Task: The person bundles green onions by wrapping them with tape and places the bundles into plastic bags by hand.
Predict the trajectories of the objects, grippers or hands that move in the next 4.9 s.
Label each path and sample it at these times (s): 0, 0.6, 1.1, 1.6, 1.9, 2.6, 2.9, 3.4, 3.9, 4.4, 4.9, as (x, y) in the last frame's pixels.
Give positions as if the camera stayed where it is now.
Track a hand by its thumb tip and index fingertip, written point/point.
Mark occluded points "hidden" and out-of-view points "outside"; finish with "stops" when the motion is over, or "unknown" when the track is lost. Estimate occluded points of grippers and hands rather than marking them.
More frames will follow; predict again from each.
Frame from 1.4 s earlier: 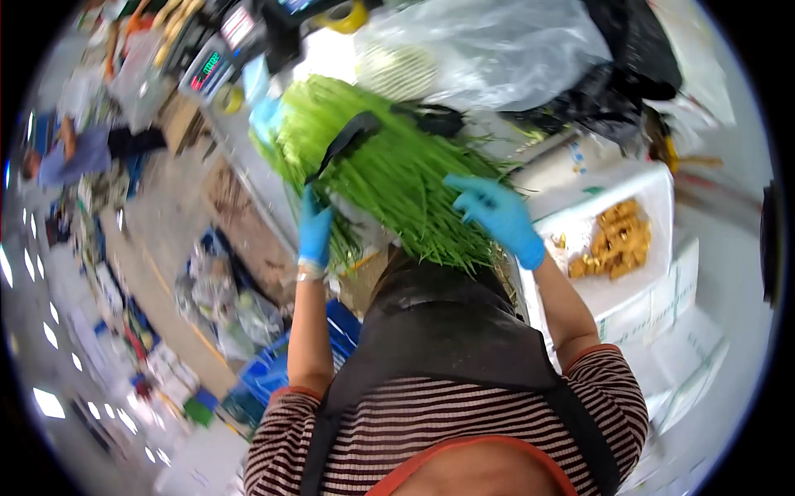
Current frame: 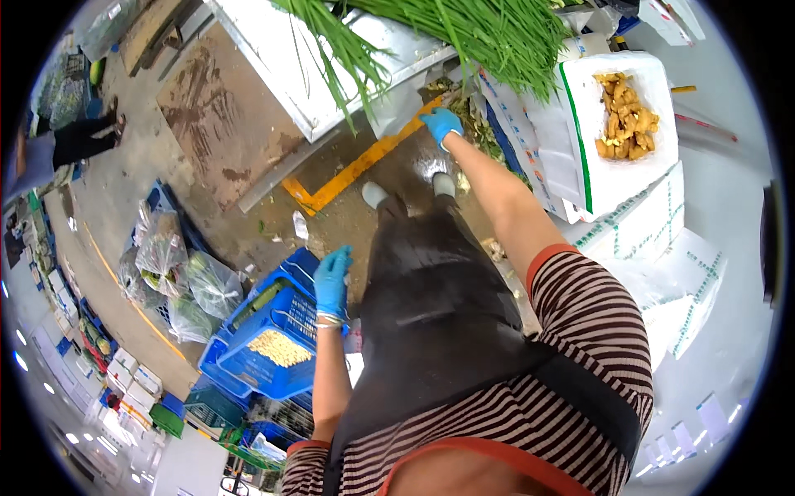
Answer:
large clear plastic bag: (397, 109) (426, 140) (443, 195) (345, 246) (318, 253) (274, 220) (220, 256) (197, 169) (185, 99) (178, 77) (175, 3)
left hand: (344, 256)/(349, 250) (412, 241)/(403, 230) (434, 255)/(421, 254) (406, 306)/(384, 304) (307, 334)/(308, 321) (246, 324)/(243, 323) (156, 352)/(139, 335) (128, 233)/(127, 217) (118, 132)/(124, 117) (106, 90)/(116, 75) outside
right hand: (417, 116)/(428, 115) (443, 213)/(450, 203) (445, 317)/(451, 305) (368, 223)/(362, 234) (334, 148)/(314, 165) (344, 90)/(328, 96) (369, 25)/outside outside outside unknown

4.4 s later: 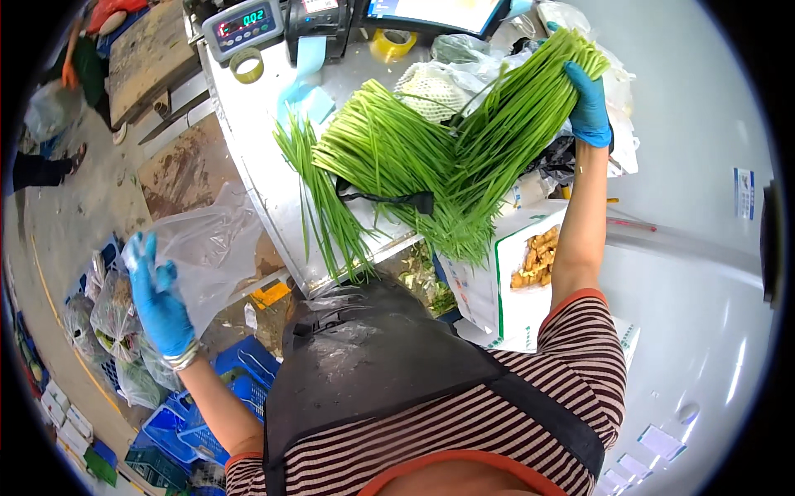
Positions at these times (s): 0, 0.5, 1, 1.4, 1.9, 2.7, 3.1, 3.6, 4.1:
large clear plastic bag: (205, 254) (216, 198) (160, 218) (112, 283) (192, 306) (175, 260) (182, 260) (163, 278) (160, 282)
thick bunch of green onions: (515, 124) (463, 156) (479, 146) (257, 331) (218, 291) (188, 252) stops
thin bunch of green onions: (319, 192) (319, 192) (319, 192) (319, 192) (319, 192) (331, 189) (334, 189) (330, 219) (228, 288)
light blue label backing strip: (306, 89) (306, 89) (306, 89) (306, 89) (306, 89) (306, 89) (309, 94) (263, 128) (256, 113)
left hand: (142, 264)/(140, 233) (404, 95)/(397, 82) (214, 123)/(212, 95) (96, 312)/(109, 287) (239, 411)/(243, 397) (147, 348)/(146, 330) (151, 358)/(151, 337) (138, 361)/(138, 340) (166, 359)/(162, 341)
right hand: (565, 64)/(558, 45) (441, 136)/(441, 57) (475, 89)/(468, 49) (165, 302)/(174, 306) (207, 215)/(207, 209) (288, 136)/(313, 117) (292, 138)/(299, 129) (246, 202)/(245, 162) (193, 236)/(191, 244)

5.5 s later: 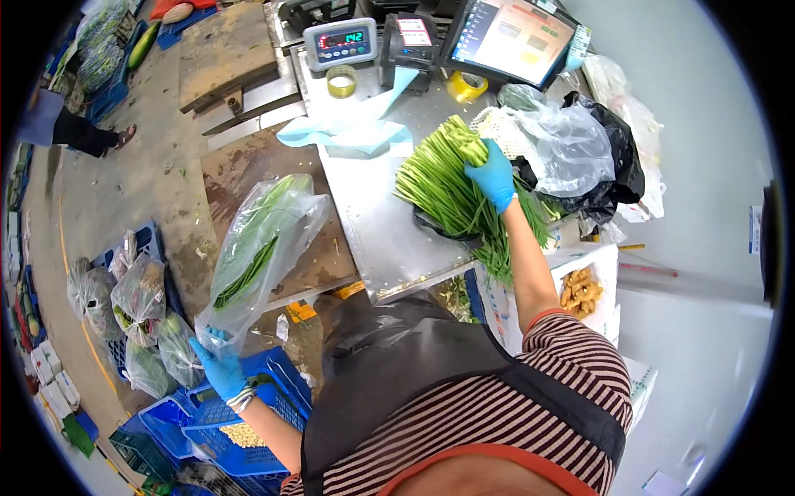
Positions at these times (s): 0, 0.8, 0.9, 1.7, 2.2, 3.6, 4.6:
large clear plastic bag: (263, 254) (263, 244) (252, 256) (235, 272) (250, 258) (218, 265) (247, 247)
medium bunch of green onions: (487, 186) (530, 156) (428, 192) (276, 235) hidden hidden hidden
small handful of green onions: hidden hidden hidden hidden hidden (259, 222) (623, 184)
left hand: (199, 343)/(199, 328) (202, 329)/(204, 307) (199, 333)/(209, 307) (216, 369)/(229, 337) (197, 339)/(204, 324) (180, 327)/(180, 310) (183, 318)/(190, 306)
right hand: (464, 162)/(476, 141) (519, 114)/(472, 88) (381, 169)/(344, 154) (290, 206)/(293, 198) (294, 245)/(286, 238) (268, 200)/(270, 193) (605, 268)/(590, 245)

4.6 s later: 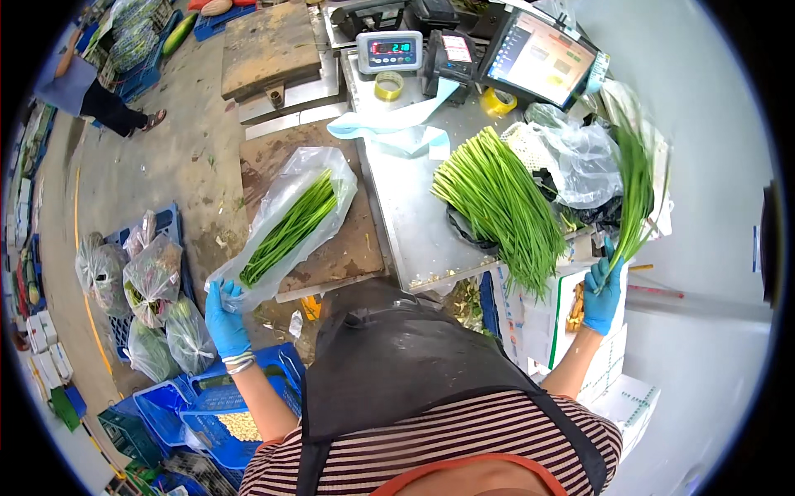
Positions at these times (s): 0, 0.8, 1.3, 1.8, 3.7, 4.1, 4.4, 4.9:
large clear plastic bag: (288, 226) (286, 232) (288, 232) (301, 220) (285, 238) (278, 244) (274, 242) (285, 236)
small handful of green onions: (634, 186) (548, 194) hidden hidden hidden hidden hidden hidden
few green onion stalks: hidden hidden hidden hidden hidden (312, 223) (311, 228) (347, 177)
left hand: (213, 288)/(221, 279) (208, 312)/(207, 303) (224, 319)/(228, 315) (248, 300)/(247, 295) (226, 297)/(227, 299) (227, 295)/(226, 282) stops
right hand: (619, 260)/(605, 241) (531, 138)/(515, 141) (529, 86)/(535, 88) (531, 71)/(538, 75) (368, 201)/(353, 195) (342, 189)/(343, 187) (334, 196)/(336, 192) (422, 168)/(416, 168)

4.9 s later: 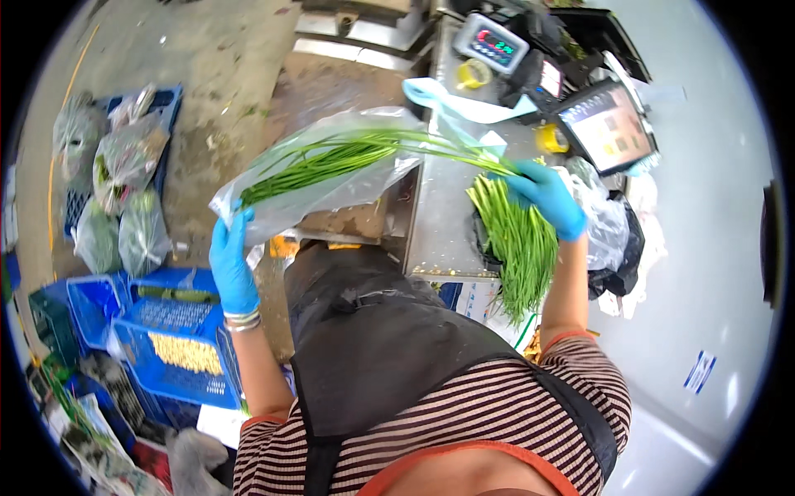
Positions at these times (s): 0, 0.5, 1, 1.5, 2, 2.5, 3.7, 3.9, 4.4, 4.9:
large clear plastic bag: (323, 171) (332, 171) (339, 167) (316, 173) (319, 171) (337, 161) (398, 144) (398, 144) (398, 144) (326, 182)
thick bunch of green onions: (320, 167) (320, 167) (331, 155) (316, 171) (324, 177) (336, 169) hidden hidden (381, 154) (326, 183)
few green onion stalks: (429, 146) (573, 237) hidden hidden hidden hidden hidden hidden hidden hidden
light blue label backing strip: (462, 109) (462, 109) (462, 109) (462, 109) (462, 109) (462, 109) (462, 109) (473, 128) (465, 123) (476, 121)
small white printed label: hidden hidden hidden hidden hidden hidden (536, 106) (538, 106) (533, 99) (354, 131)
left hand: (241, 218)/(243, 203) (227, 231)/(229, 215) (265, 206)/(278, 197) (347, 198)/(337, 156) (339, 196)/(344, 196) (295, 186)/(298, 167) (514, 116)/(502, 103) (521, 114)/(518, 110) (496, 126)/(495, 115) (322, 234)/(317, 226)
right hand: (510, 181)/(500, 176) (589, 242)/(580, 228) (394, 134)/(419, 106) (393, 183)/(368, 170) (375, 146)/(374, 142) (387, 155)/(376, 154) (545, 131)/(544, 123) (541, 114)/(541, 107) (535, 107)/(535, 106) (365, 137)/(365, 139)

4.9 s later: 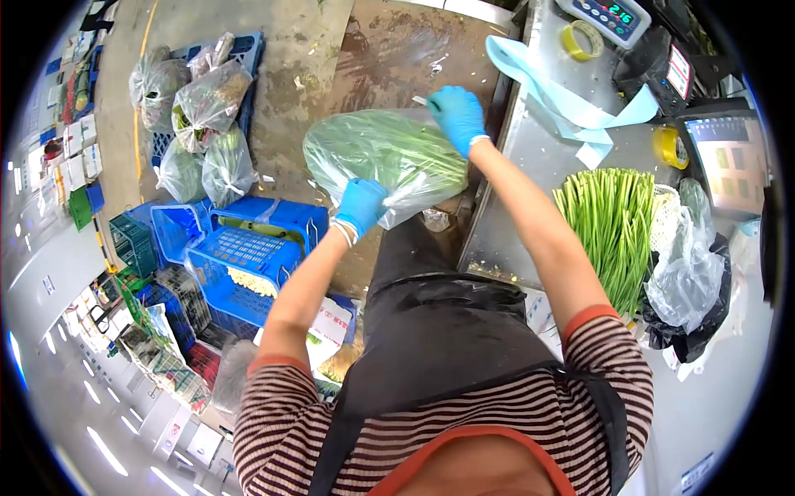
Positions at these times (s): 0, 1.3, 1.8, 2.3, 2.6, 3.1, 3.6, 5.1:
large clear plastic bag: (385, 159) (259, 249) (130, 207) (156, 172) (164, 189) hidden hidden hidden
thick bunch of green onions: (391, 155) (280, 247) (135, 199) (157, 172) (164, 189) hidden hidden hidden
translucent plastic bag: hidden hidden hidden hidden hidden (511, 261) (513, 251) (441, 373)
left hand: (383, 207)/(379, 198) (310, 215)/(311, 207) (160, 203)/(157, 198) (171, 157)/(175, 154) (254, 158)/(260, 155) (385, 230)/(391, 223) (395, 275)/(402, 266) (475, 376)/(450, 373)
right hand: (436, 107)/(438, 109) (402, 221)/(398, 209) (333, 169)/(339, 168) (326, 222)/(346, 220) (349, 255)/(361, 254) (476, 296)/(478, 291) (508, 255)/(511, 250) (435, 379)/(432, 381)

